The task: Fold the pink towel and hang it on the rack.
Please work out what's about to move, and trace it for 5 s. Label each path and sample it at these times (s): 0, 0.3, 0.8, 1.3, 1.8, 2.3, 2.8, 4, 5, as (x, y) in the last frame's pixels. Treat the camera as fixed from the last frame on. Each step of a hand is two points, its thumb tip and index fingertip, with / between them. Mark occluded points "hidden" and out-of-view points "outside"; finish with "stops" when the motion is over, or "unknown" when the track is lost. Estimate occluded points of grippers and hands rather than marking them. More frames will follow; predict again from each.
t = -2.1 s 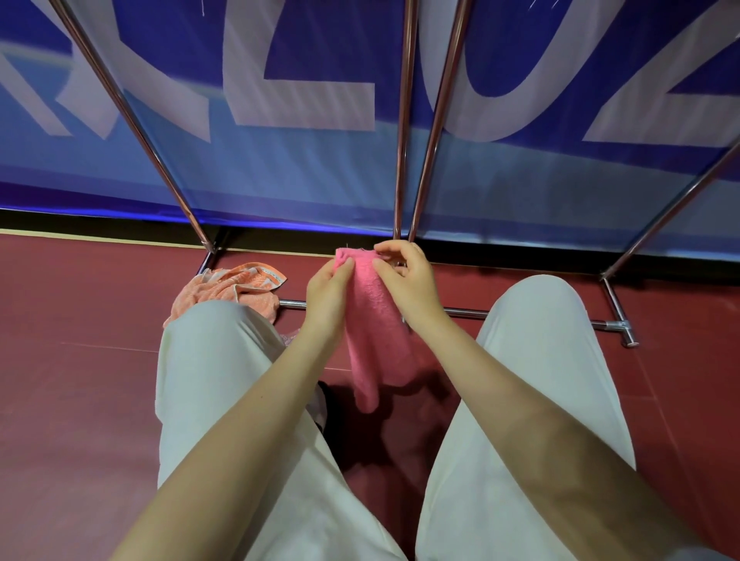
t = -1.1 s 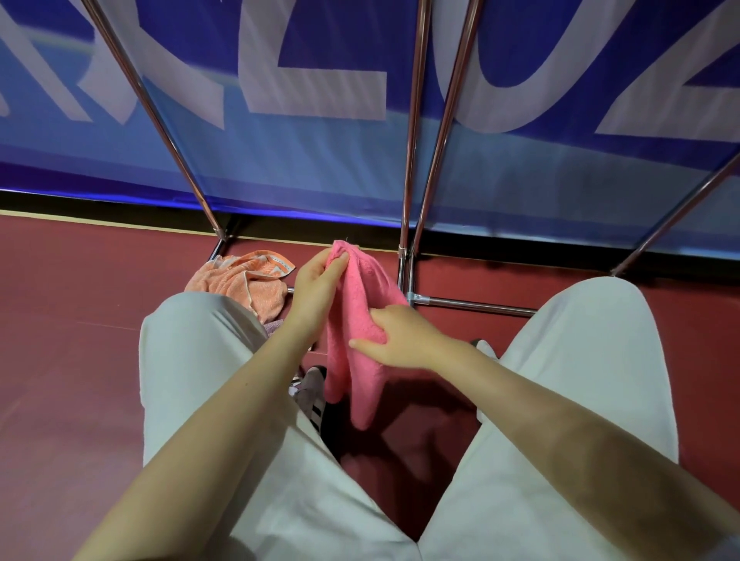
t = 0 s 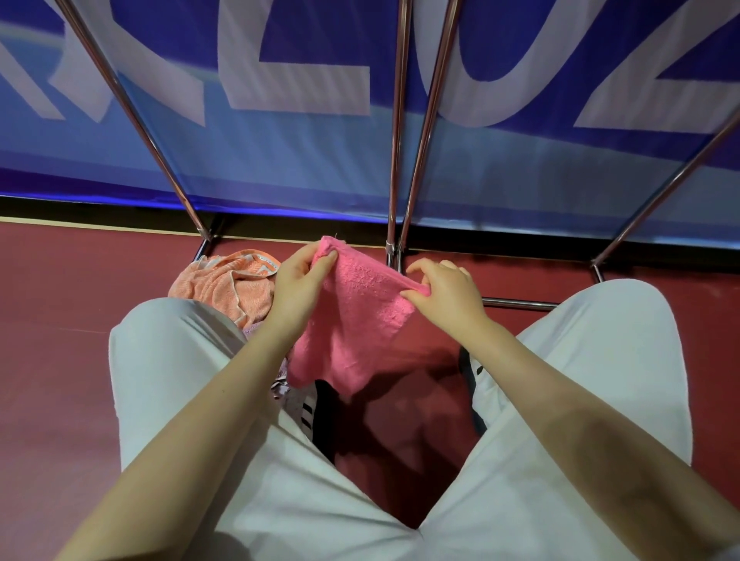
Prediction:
bright pink towel: (356, 312) (359, 301) (372, 299) (376, 292) (365, 299) (367, 289) (383, 307) outside outside
left hand: (332, 251)/(344, 244) (332, 253)/(344, 244) (313, 243)/(323, 235) (328, 247)/(329, 248) (345, 242)/(361, 245) (342, 234)/(362, 236) (355, 230)/(379, 236) outside outside
right hand: (399, 290)/(407, 274) (402, 290)/(418, 290) (424, 241)/(416, 250) (423, 250)/(422, 260) (365, 249)/(359, 250) (358, 246)/(385, 216) (395, 230)/(390, 241) outside outside

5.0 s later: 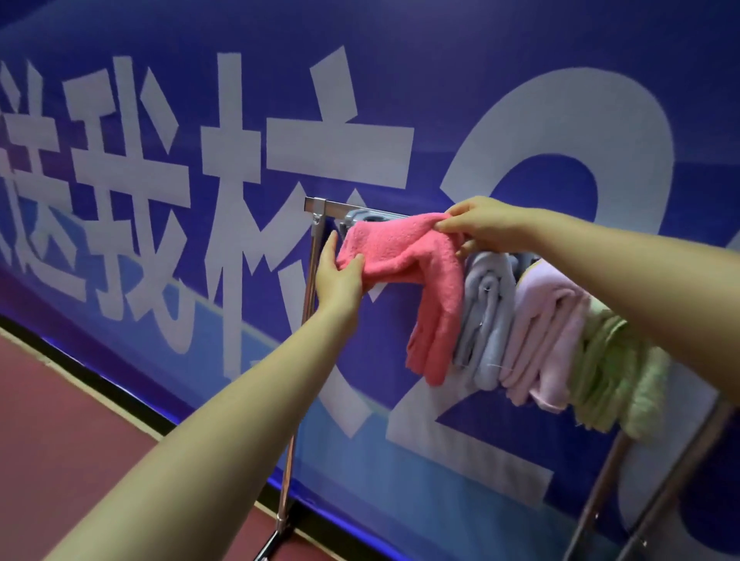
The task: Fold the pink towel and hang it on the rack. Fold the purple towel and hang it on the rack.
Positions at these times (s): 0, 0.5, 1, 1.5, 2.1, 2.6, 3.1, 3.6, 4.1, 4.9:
bright pink towel: (423, 266) (438, 286) (433, 295) (429, 285) (431, 296) (424, 293) (424, 295) (424, 315) stops
left hand: (360, 258)/(335, 231) (405, 296)/(409, 301) (410, 318)/(412, 331) (399, 300)/(395, 316) (411, 318)/(426, 318) (396, 325)/(402, 340) (391, 333)/(402, 344) (315, 487)/(332, 501) outside outside
right hand: (436, 230)/(443, 234) (415, 234)/(424, 234) (415, 236)/(416, 235) (433, 233)/(444, 232) (432, 240)/(424, 245) (450, 245)/(436, 235) (442, 256)/(434, 246) (379, 491)/(370, 511) outside outside

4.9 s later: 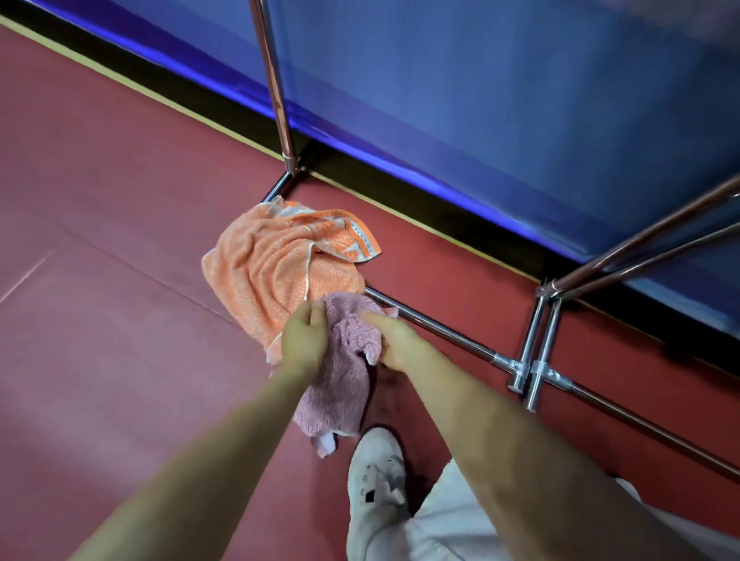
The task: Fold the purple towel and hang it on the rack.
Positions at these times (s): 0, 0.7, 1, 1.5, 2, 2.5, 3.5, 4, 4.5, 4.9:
purple towel with white trim: (340, 364) hidden hidden outside outside outside outside outside outside outside

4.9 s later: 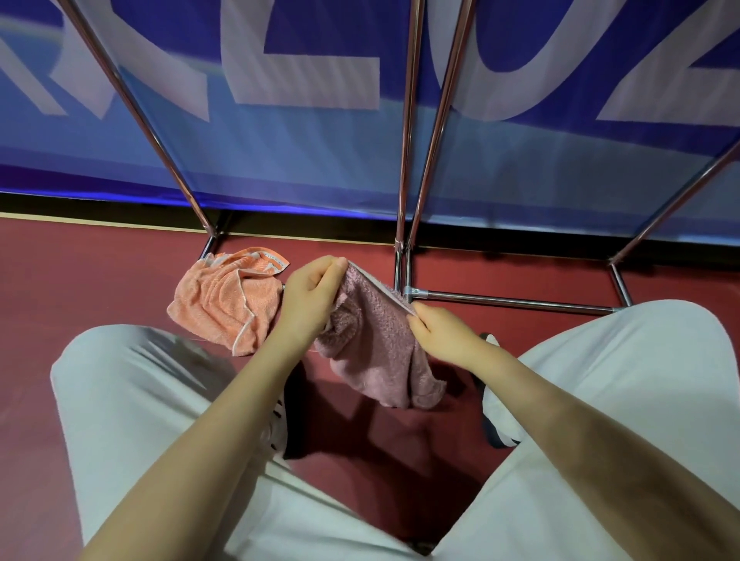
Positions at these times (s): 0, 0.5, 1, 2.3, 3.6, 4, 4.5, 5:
purple towel with white trim: (376, 341) (357, 321) (372, 335) (352, 327) (374, 351) (375, 334) (369, 326) (377, 325)
left hand: (343, 258)/(332, 289) (271, 258)/(281, 269) (311, 269)/(321, 284) (298, 238)/(302, 265) (308, 282)/(317, 284) (318, 280)/(321, 273) (322, 271)/(327, 268) (339, 262)/(349, 258)
right hand: (408, 316)/(416, 329) (413, 306)/(406, 298) (412, 274)/(417, 298) (400, 312)/(419, 325) (439, 283)/(431, 291) (435, 275)/(420, 270) (404, 281)/(397, 273) (401, 273)/(385, 269)

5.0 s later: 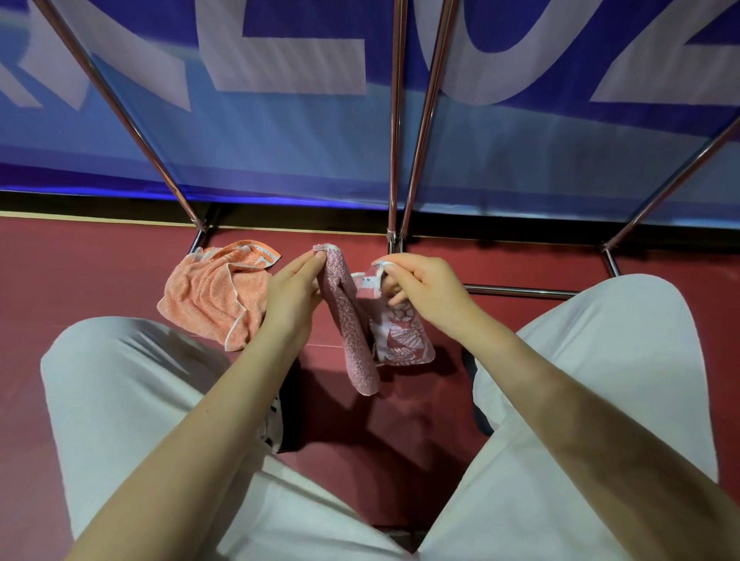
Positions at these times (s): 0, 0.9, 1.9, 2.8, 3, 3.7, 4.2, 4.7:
purple towel with white trim: (364, 319) (379, 340) (389, 324) (377, 329) (353, 323) (336, 305) (369, 306) (387, 303)
left hand: (324, 255)/(335, 251) (353, 267)/(357, 244) (367, 267)/(374, 246) (349, 259)/(358, 247) (311, 240)/(321, 228) (251, 235)/(252, 208) (269, 247)/(270, 225) (280, 240)/(285, 223)
right hand: (388, 266)/(371, 261) (376, 265)/(375, 269) (384, 253)/(375, 259) (365, 273)/(368, 280) (354, 301)/(366, 312) (422, 297)/(437, 283) (455, 274)/(455, 274) (427, 251)/(430, 257)

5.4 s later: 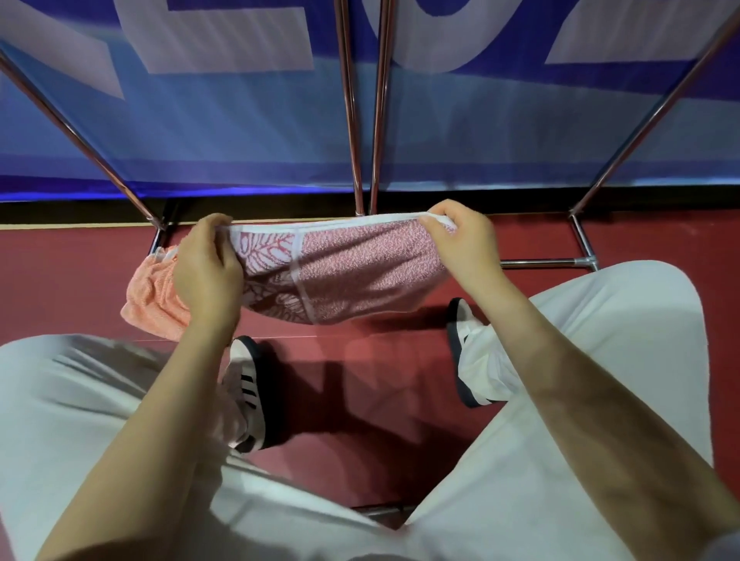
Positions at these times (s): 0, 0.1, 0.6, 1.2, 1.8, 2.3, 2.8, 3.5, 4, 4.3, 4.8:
purple towel with white trim: (335, 268) (336, 268) (336, 269) (338, 252) (339, 273) (338, 308) (335, 303) (323, 292) (321, 256) (332, 299) (364, 274)
left hand: (216, 235)/(225, 222) (209, 228)/(219, 210) (211, 231)/(222, 213) (200, 235)/(205, 213) (270, 251)/(271, 233) (304, 253)/(309, 231) (312, 237)/(316, 220) (260, 232)/(265, 206) (244, 217)/(244, 194) (253, 224)/(257, 201) (326, 245)/(328, 234)
right hand: (424, 216)/(425, 223) (430, 213)/(431, 220) (436, 222)/(436, 223) (439, 197)/(439, 210) (388, 234)/(383, 231) (339, 230)/(325, 235) (330, 241)/(339, 225) (364, 241)/(359, 238) (379, 215)/(368, 208) (353, 230)/(352, 221) (375, 191)/(364, 208)

